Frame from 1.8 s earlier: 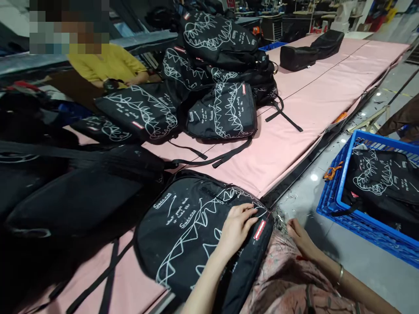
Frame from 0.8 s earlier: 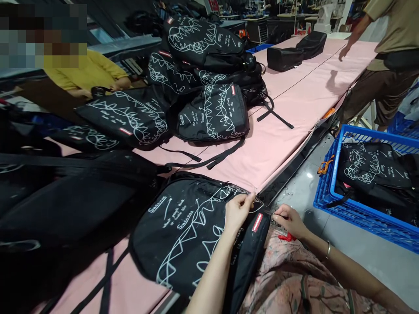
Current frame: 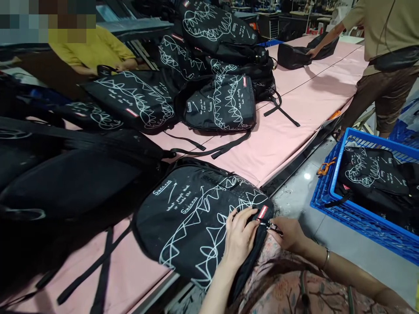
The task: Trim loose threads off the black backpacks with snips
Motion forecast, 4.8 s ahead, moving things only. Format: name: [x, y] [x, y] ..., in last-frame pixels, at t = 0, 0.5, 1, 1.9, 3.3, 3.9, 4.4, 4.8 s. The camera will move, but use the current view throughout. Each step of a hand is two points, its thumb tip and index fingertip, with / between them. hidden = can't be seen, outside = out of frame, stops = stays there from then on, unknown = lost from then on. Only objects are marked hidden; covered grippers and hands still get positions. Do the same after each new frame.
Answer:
black backpack with white scribble print: [200, 225] [198, 222] [192, 241] [191, 242] [185, 247] [182, 250] [180, 253] [172, 259]
thread snips with red tag: [272, 227] [282, 197] [268, 226] [263, 228] [262, 227] [260, 227] [256, 229] [248, 237]
left hand: [255, 226]/[260, 224] [264, 248]/[267, 231] [251, 255]/[238, 232] [245, 262]/[232, 241] [239, 266]/[237, 259] [236, 270]/[235, 263] [229, 275]/[228, 270] [221, 281]/[220, 277]
right hand: [270, 231]/[268, 226] [280, 202]/[280, 201] [272, 229]/[267, 225] [269, 227]/[262, 229] [262, 228]/[266, 227] [260, 229]/[264, 226] [255, 234]/[257, 233] [246, 243]/[249, 243]

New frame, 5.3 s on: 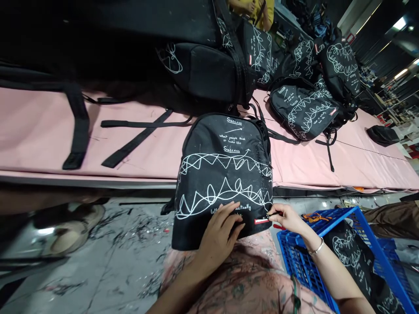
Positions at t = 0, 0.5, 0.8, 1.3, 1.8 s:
thread snips with red tag: [271, 215] [270, 216] [270, 215] [271, 193] [265, 160]
left hand: [240, 225]/[242, 222] [240, 224]/[242, 221] [239, 223]/[241, 221] [213, 186]/[213, 180] [194, 143]/[186, 136]
right hand: [268, 218]/[269, 218] [268, 219]/[268, 220] [267, 217]/[268, 218] [271, 195]/[270, 195] [260, 160]/[261, 162]

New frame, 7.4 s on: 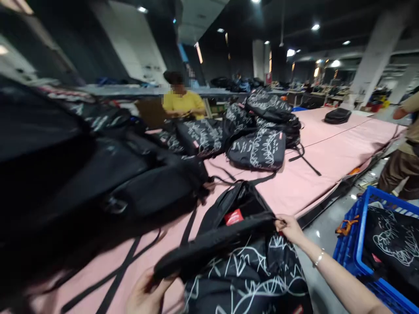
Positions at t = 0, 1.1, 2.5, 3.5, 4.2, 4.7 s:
black backpack with white scribble print: [236, 257] [246, 285] [241, 284] [208, 313] outside outside
thread snips with red tag: [278, 220] hidden [294, 249] hidden [205, 263] [228, 262]
left hand: [176, 270]/[168, 266] outside outside [244, 305]/outside outside [213, 303]/[216, 301]

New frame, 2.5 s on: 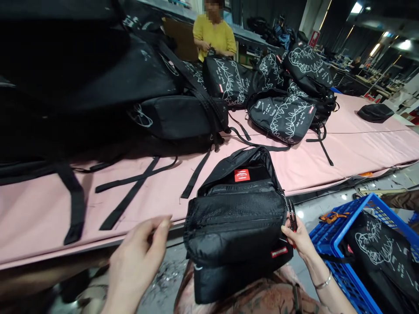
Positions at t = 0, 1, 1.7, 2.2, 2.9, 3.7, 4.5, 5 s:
black backpack with white scribble print: [239, 225] [214, 234] [216, 240] [221, 240] [238, 228] [243, 223] [237, 219] [232, 199]
thread snips with red tag: [292, 217] hidden [214, 197] [235, 204] [245, 187] [250, 183] [262, 172] [275, 181]
left hand: [170, 224]/[171, 226] [245, 240]/[234, 249] [237, 245]/[230, 251] [219, 229]/[220, 228] [228, 207]/[221, 201] [240, 203]/[233, 195] [230, 204]/[226, 194] [231, 201]/[229, 191]

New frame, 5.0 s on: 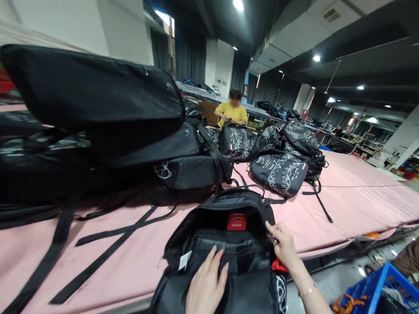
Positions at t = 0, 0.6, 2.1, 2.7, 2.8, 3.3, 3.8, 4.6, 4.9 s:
black backpack with white scribble print: [226, 260] [220, 276] [230, 285] [229, 288] [230, 286] [229, 289] [229, 289] [228, 293] [226, 298]
thread snips with red tag: [272, 237] [283, 263] [268, 260] [273, 269] [271, 275] [267, 272] [266, 271] [268, 271] [280, 244]
left hand: [225, 261]/[224, 248] [243, 242]/[242, 237] [248, 253]/[244, 247] [248, 252]/[246, 255] [248, 251]/[246, 257] [249, 252]/[248, 256] [249, 252]/[247, 252] [248, 252]/[248, 253] [254, 260]/[254, 254]
right hand: [276, 240]/[265, 223] [272, 267]/[267, 252] [267, 267]/[266, 260] [268, 270]/[268, 270] [267, 277]/[267, 276] [266, 278]/[266, 273] [267, 280]/[266, 274] [268, 280]/[268, 274] [275, 254]/[272, 240]

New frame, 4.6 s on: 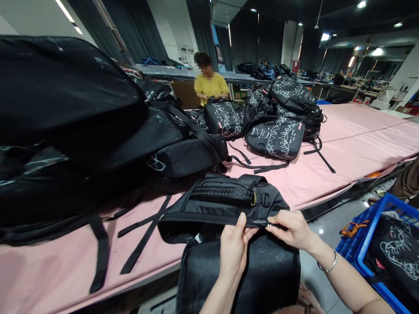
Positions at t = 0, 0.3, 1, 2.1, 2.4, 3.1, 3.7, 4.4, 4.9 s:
black backpack with white scribble print: [236, 246] [237, 249] [234, 244] [231, 251] [230, 250] [231, 251] [226, 253] [238, 246] [241, 253]
thread snips with red tag: [268, 223] [275, 201] [284, 187] [230, 207] [228, 206] [226, 207] [255, 195] [235, 263] [245, 254]
left hand: [246, 213]/[249, 214] [255, 218]/[257, 213] [214, 232]/[212, 227] [217, 236]/[216, 222] [218, 237]/[217, 222] [219, 236]/[218, 220] [212, 236]/[214, 226] [249, 212]/[245, 211] [248, 191]/[245, 196]
right hand: [269, 230]/[270, 226] [271, 210]/[268, 200] [276, 193]/[277, 189] [238, 205]/[237, 206] [238, 204]/[236, 204] [236, 205]/[237, 207] [253, 202]/[250, 192] [251, 250]/[239, 238] [261, 239]/[252, 239]

